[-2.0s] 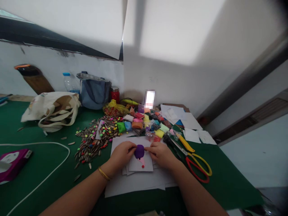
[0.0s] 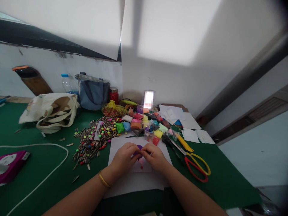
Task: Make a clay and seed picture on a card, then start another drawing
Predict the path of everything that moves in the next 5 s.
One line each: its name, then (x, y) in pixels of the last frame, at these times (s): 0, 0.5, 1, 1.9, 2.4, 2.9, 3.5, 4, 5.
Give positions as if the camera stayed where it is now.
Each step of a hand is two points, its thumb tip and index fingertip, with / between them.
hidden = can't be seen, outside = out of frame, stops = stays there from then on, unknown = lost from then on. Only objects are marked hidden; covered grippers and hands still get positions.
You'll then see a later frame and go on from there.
white card with purple clay hedgehog: (140, 163) (140, 163) (140, 163) (140, 157) stops
left hand: (140, 155)/(139, 154) (142, 154)/(139, 154) (139, 149)/(140, 151) (137, 169)/(140, 143) unknown
right hand: (141, 152)/(141, 154) (141, 154)/(139, 152) (144, 151)/(141, 150) (145, 153)/(143, 152) (148, 155)/(143, 153) (148, 155)/(142, 153) (149, 155)/(143, 152) (148, 156)/(142, 154) (144, 152)/(143, 152)

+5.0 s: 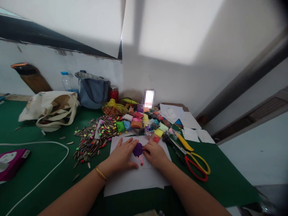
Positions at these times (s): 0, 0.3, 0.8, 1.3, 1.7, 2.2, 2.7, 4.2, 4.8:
right hand: (144, 151)/(143, 151) (147, 150)/(143, 148) (148, 156)/(142, 153) (149, 155)/(143, 151) (149, 153)/(143, 148) (149, 153)/(143, 146) (150, 151)/(144, 144) (148, 153)/(143, 149) (150, 152)/(143, 142)

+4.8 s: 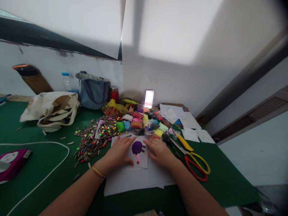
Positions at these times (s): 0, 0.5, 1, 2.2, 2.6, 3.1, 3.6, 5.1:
left hand: (133, 163)/(136, 138) (130, 158)/(135, 140) (110, 133)/(112, 132) (113, 134)/(112, 132) (114, 134)/(112, 133) (113, 131)/(113, 130) (113, 133)/(113, 129) (138, 154)/(140, 152)
right hand: (150, 151)/(143, 142) (154, 144)/(149, 140) (151, 145)/(147, 143) (150, 146)/(146, 144) (150, 146)/(146, 144) (150, 146)/(146, 144) (150, 146)/(146, 145) (143, 153)/(141, 154)

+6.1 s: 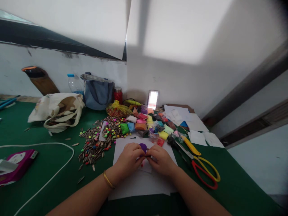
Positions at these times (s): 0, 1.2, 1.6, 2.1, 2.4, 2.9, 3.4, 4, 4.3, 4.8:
dark sunflower seed: (146, 155) (148, 151) (152, 150) (150, 152) (149, 152) (150, 153) (151, 153) (152, 149) stops
left hand: (144, 158)/(145, 156) (143, 154)/(143, 153) (135, 150)/(139, 145) (135, 151)/(139, 144) (140, 165)/(141, 143) stops
right hand: (148, 158)/(146, 157) (151, 153)/(150, 153) (154, 151)/(153, 151) (153, 155)/(152, 156) (153, 156)/(151, 156) (153, 156)/(153, 156) (153, 155)/(153, 156) (155, 151)/(154, 152) stops

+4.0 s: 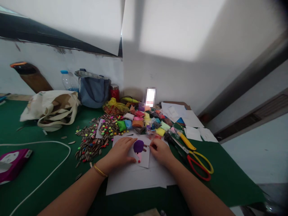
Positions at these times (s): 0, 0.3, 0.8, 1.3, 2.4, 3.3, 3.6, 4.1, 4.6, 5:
right hand: (151, 147)/(151, 148) (150, 148)/(150, 148) (151, 147)/(150, 148) (150, 147)/(150, 149) (151, 149)/(144, 144) (153, 150)/(146, 149) stops

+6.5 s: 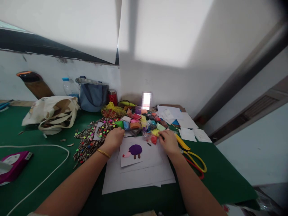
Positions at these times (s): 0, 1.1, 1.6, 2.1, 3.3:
small bag of red clay: (154, 140) (157, 138) (161, 136) (156, 138) hidden
left hand: (122, 134)/(122, 136) (145, 142)/(149, 141) (133, 138)/(134, 137) (116, 135)/(115, 134) (117, 131)/(117, 132)
right hand: (161, 136)/(159, 133) (158, 136)/(158, 131) (163, 134)/(161, 135) (159, 138)/(157, 138) (151, 143)/(148, 141)

